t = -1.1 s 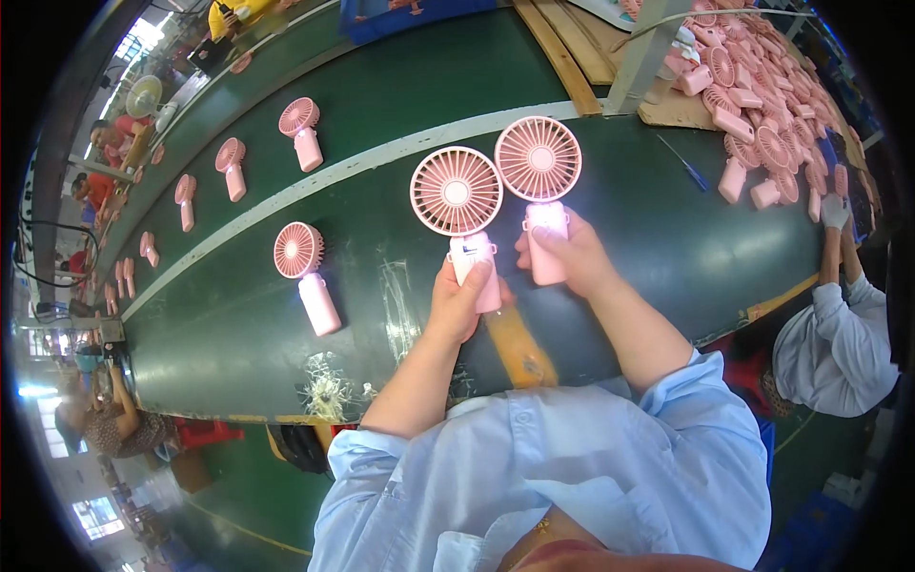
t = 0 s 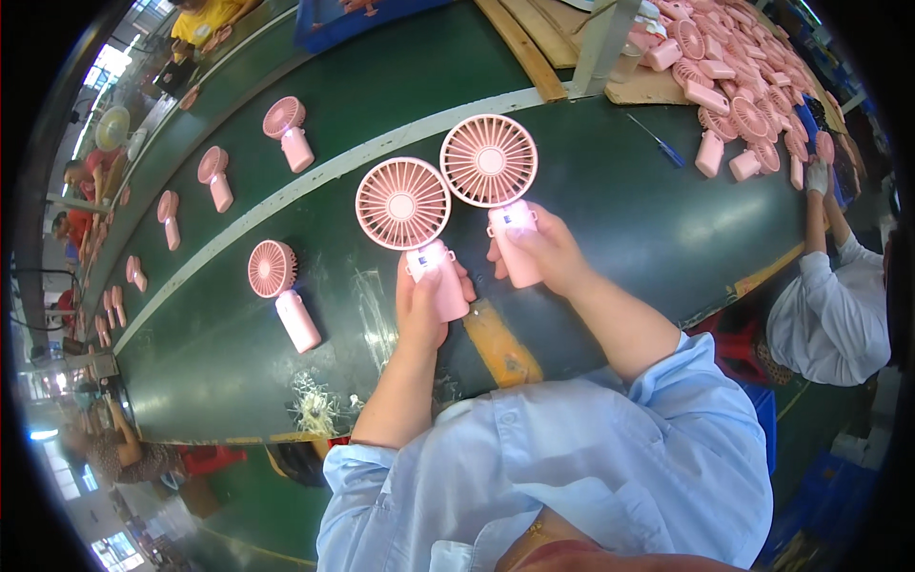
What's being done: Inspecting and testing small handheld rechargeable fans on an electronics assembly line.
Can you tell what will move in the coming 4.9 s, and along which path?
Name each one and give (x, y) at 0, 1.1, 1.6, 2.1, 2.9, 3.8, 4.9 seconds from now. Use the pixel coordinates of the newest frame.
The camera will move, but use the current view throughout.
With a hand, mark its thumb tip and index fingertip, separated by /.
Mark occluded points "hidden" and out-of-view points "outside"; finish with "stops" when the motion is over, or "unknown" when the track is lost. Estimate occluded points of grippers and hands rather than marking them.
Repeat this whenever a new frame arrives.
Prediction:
pink handheld fan: (419, 240) (427, 235) (428, 236) (423, 236) (427, 236) (434, 239) (464, 235)
pink handheld fan: (502, 199) (503, 200) (512, 193) (507, 195) (504, 196) (510, 214) (493, 250)
left hand: (433, 267)/(438, 249) (439, 260)/(444, 246) (440, 260)/(445, 244) (440, 258)/(440, 245) (444, 260)/(443, 246) (419, 257)/(453, 258) (429, 256)/(475, 245)
right hand: (512, 229)/(497, 222) (511, 227)/(500, 218) (515, 222)/(503, 216) (539, 195)/(502, 217) (558, 185)/(500, 210) (541, 205)/(492, 221) (519, 249)/(480, 237)

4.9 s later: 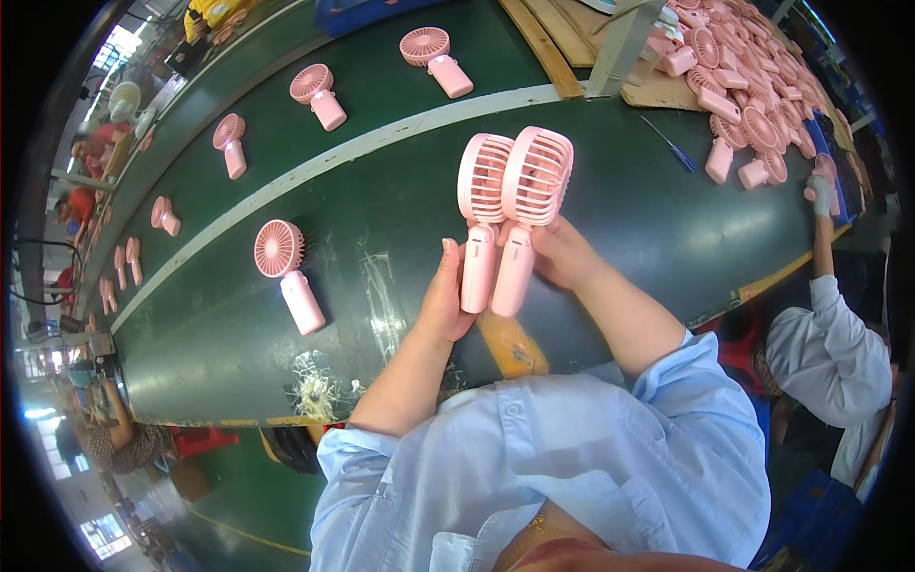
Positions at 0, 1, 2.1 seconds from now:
pink handheld fan: (483, 219) (455, 203) (422, 205)
pink handheld fan: (526, 219) (808, 199) (821, 196)
clear bottle with white cloth: (650, 49) (650, 49) (689, 77)
left hand: (447, 237)/(493, 230) (423, 227)/(479, 217) (406, 231)/(450, 216)
right hand: (541, 232)/(501, 220) (775, 183)/(786, 182) (674, 71)/(686, 58)

